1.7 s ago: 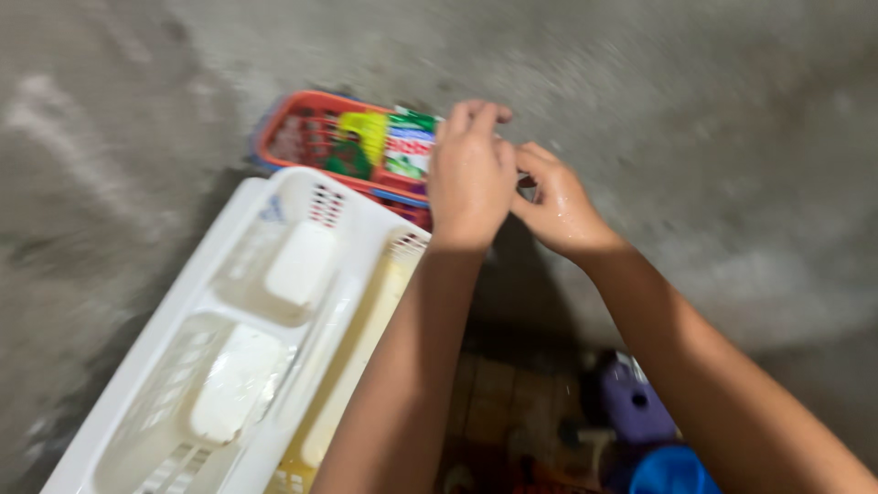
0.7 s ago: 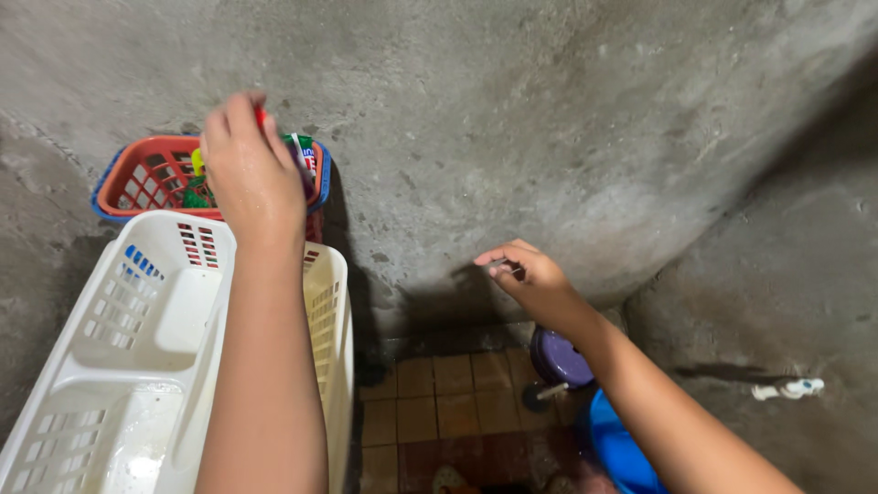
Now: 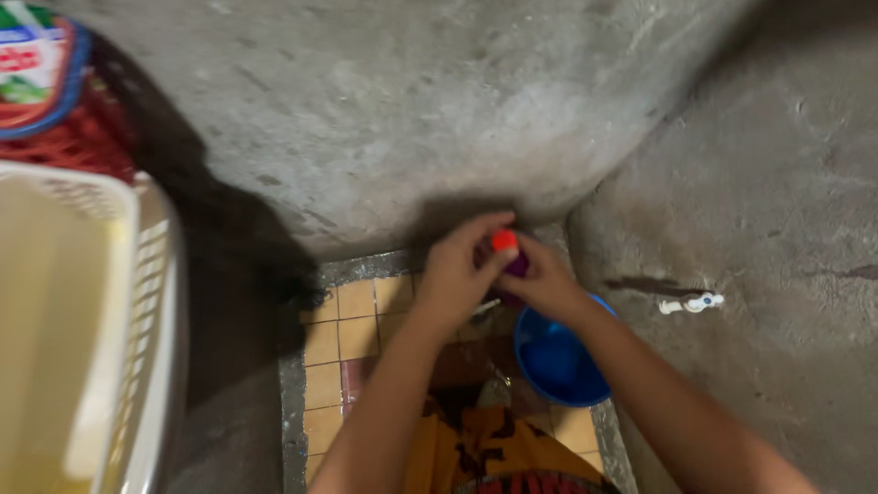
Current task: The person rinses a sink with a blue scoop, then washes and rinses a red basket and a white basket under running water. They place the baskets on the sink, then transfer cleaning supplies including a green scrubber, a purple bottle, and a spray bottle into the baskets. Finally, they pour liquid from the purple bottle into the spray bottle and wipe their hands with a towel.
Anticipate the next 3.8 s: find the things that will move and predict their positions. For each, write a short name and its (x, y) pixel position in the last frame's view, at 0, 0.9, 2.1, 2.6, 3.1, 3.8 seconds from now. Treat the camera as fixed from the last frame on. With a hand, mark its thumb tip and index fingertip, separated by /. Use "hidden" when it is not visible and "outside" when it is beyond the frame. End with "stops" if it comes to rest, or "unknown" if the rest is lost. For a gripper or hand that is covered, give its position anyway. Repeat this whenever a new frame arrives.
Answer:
purple bottle: (513, 270) (522, 262) (442, 239) outside outside hidden
red bottle cap: (505, 242) (503, 245) (446, 166) outside outside hidden
clear spray bottle: hidden hidden (344, 292) outside outside outside
white trigger spray head: (488, 235) (488, 235) (319, 214) hidden hidden hidden
left hand: (509, 255)/(506, 220) (459, 280)/(462, 271) (357, 244)/(337, 236) unknown
right hand: (494, 277)/(491, 240) (501, 252)/(506, 239) (402, 188)/(395, 188) outside outside outside

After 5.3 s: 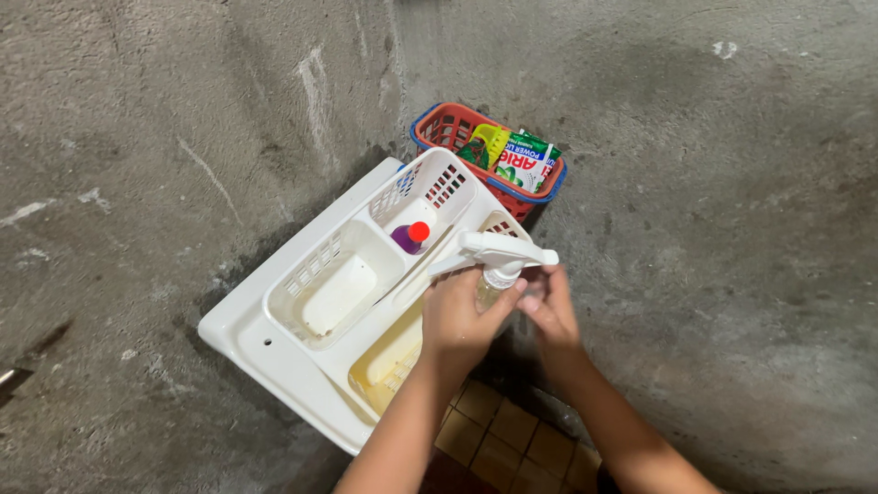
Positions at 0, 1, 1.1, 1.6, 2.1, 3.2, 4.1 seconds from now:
purple bottle: (407, 237) (407, 237) (407, 237) (407, 237) (407, 237) (407, 237) (391, 213)
red bottle cap: (418, 231) (418, 231) (418, 231) (418, 231) (418, 231) (418, 231) (388, 177)
clear spray bottle: (488, 309) (494, 323) (494, 325) (489, 320) (444, 326) (420, 344) hidden
white trigger spray head: (505, 254) (560, 259) (559, 251) (710, 160) (574, 167) (451, 188) hidden
left hand: (522, 284)/(511, 263) (537, 292)/(520, 257) (529, 294)/(517, 267) (529, 304)/(509, 268) (481, 320)/(459, 288) (450, 346)/(442, 311) (442, 313)/(447, 296)
right hand: (523, 304)/(528, 255) (505, 270)/(531, 230) (509, 268)/(525, 233) (708, 176)/(654, 156) (538, 174)/(545, 143) (445, 187)/(434, 182) (391, 192)/(385, 173)

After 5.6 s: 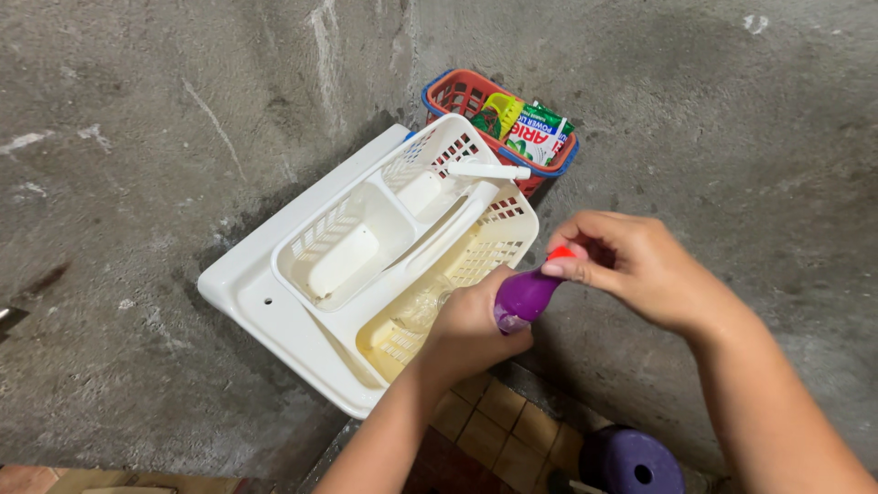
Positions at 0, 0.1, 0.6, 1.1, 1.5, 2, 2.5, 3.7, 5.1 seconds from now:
purple bottle: (519, 302) (518, 304) (512, 302) (504, 297) (504, 307) (487, 281) (528, 289) (684, 274) (689, 250)
red bottle cap: (560, 257) (560, 259) (560, 269) (551, 253) (565, 281) (551, 288) (545, 310) hidden hidden
clear spray bottle: (423, 307) (423, 307) (423, 307) (423, 307) (428, 307) (434, 307) (439, 307) (573, 309) (569, 321)
left hand: (526, 332)/(520, 298) (525, 331)/(517, 300) (512, 341)/(514, 305) (505, 335)/(506, 297) (494, 350)/(500, 313) (516, 313)/(505, 270) (453, 346)/(461, 275) (606, 305)/(592, 268) (618, 298)/(605, 262)
right hand: (548, 275)/(553, 253) (556, 278)/(553, 258) (560, 278)/(566, 277) (543, 273)/(535, 246) (568, 296)/(555, 287) (526, 299)/(515, 273) (507, 320)/(511, 286) (673, 305)/(670, 252) (687, 277)/(673, 225)

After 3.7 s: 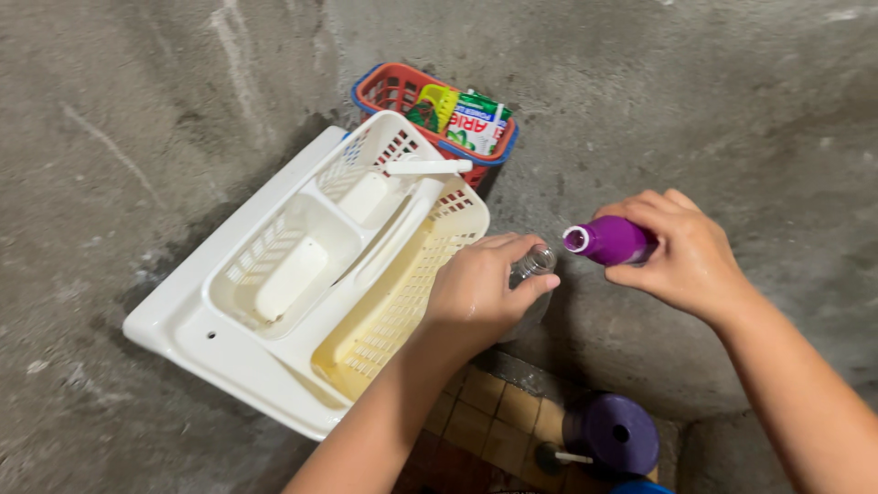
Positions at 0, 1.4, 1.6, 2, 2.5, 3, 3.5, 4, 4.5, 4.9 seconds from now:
purple bottle: (620, 242) (622, 219) (621, 216) (619, 214) (617, 207) (615, 206) (615, 204) (605, 201) (592, 190) (579, 191)
right hand: (614, 273)/(605, 224) (624, 244)/(604, 197) (619, 240)/(603, 196) (620, 234)/(602, 192) (620, 224)/(604, 183) (623, 223)/(601, 179) (623, 222)/(598, 180) (617, 211)/(590, 179) (603, 187)/(576, 173) (593, 185)/(560, 176)

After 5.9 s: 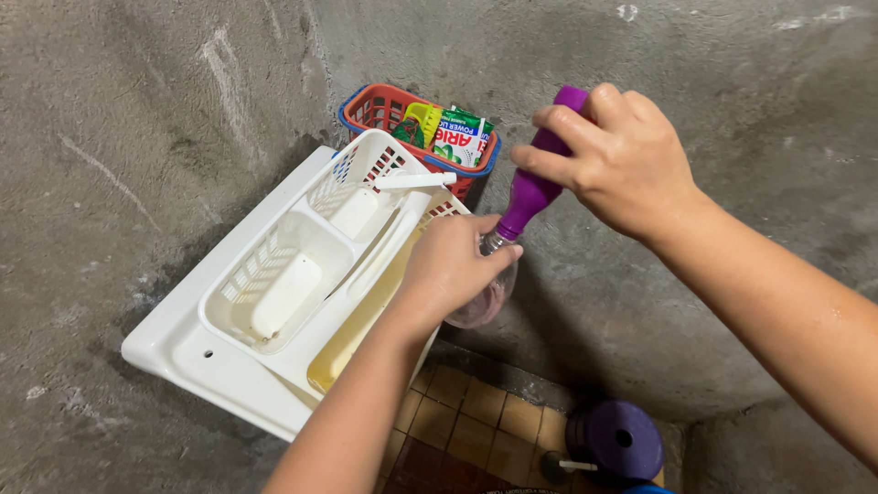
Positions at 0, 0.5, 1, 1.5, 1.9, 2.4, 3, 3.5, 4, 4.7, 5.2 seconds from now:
purple bottle: (542, 165) (517, 164) (525, 207) (505, 265) (496, 284) (486, 285) (482, 302) (482, 315) (491, 314) (477, 305) (468, 314)
red bottle cap: hidden hidden hidden hidden (516, 291) (507, 300) (523, 263) (518, 269) (525, 278) (505, 264) (494, 277)
clear spray bottle: (480, 287) (466, 286) (449, 269) (434, 267) (416, 279) (405, 278) stops
left hand: (517, 254)/(500, 227) (501, 250)/(477, 220) (472, 239)/(456, 219) (455, 259)/(441, 232) (431, 279)/(417, 252) (484, 302)/(459, 261) (507, 314)/(494, 277) (505, 337)/(509, 309) (507, 341)/(507, 315) (490, 333)/(490, 303) (475, 340)/(473, 312)
right hand: (554, 159)/(520, 151) (519, 171)/(491, 157) (533, 238)/(521, 190) (501, 288)/(498, 261) (489, 307)/(486, 285) (472, 314)/(480, 277) (532, 271)/(523, 251) (526, 277)/(507, 266) (517, 249)/(528, 285) (518, 274)/(503, 259) (498, 289)/(496, 279)

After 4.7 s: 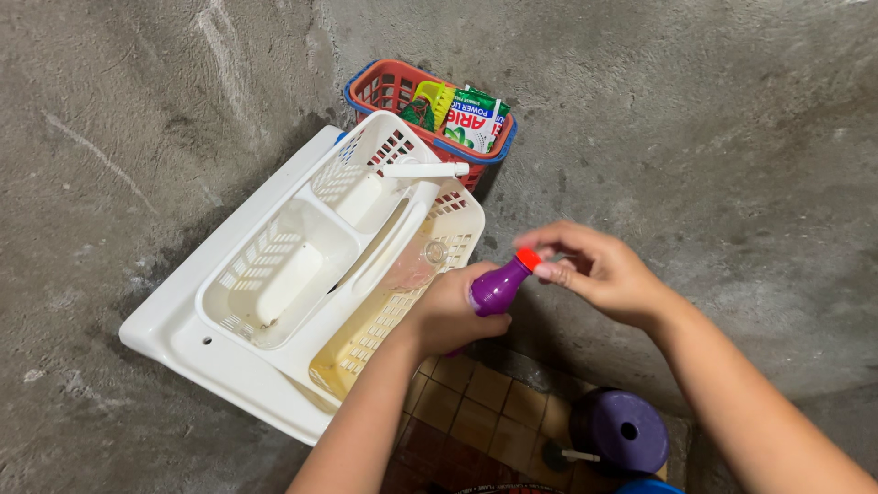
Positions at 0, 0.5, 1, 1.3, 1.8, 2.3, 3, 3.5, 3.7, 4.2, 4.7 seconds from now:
purple bottle: (491, 294) (479, 304) (398, 309) (359, 316) hidden hidden (360, 317) stops
red bottle cap: (528, 258) (514, 270) (438, 297) (426, 306) (409, 319) (409, 319) (409, 319) (409, 319) (409, 319) (409, 319) hidden
clear spray bottle: (416, 265) (416, 265) (416, 265) (416, 265) (416, 265) (416, 265) (417, 258) (416, 268) (417, 267) (413, 271) (457, 259)
white trigger spray head: (423, 170) (423, 170) (423, 170) (423, 170) (408, 158) (556, 138) (495, 213) (447, 246) (446, 239) (458, 260) (510, 220)
left hand: (505, 327)/(507, 295) (488, 334)/(487, 303) (439, 325)/(423, 272) (416, 318)/(424, 292) (383, 245)/(388, 221) (402, 212)/(406, 184) (435, 268)/(424, 223) (438, 266)/(426, 233) (435, 267)/(429, 236) (434, 267)/(432, 240) (487, 242)/(474, 206)
right hand: (541, 269)/(524, 249) (517, 282)/(515, 269) (438, 314)/(451, 287) (437, 317)/(428, 285) (419, 171)/(417, 139) (560, 150)/(561, 120) (501, 223)/(500, 198) (439, 265)/(439, 237) (435, 256)/(451, 243) (470, 241)/(454, 245) (473, 290)/(484, 235)

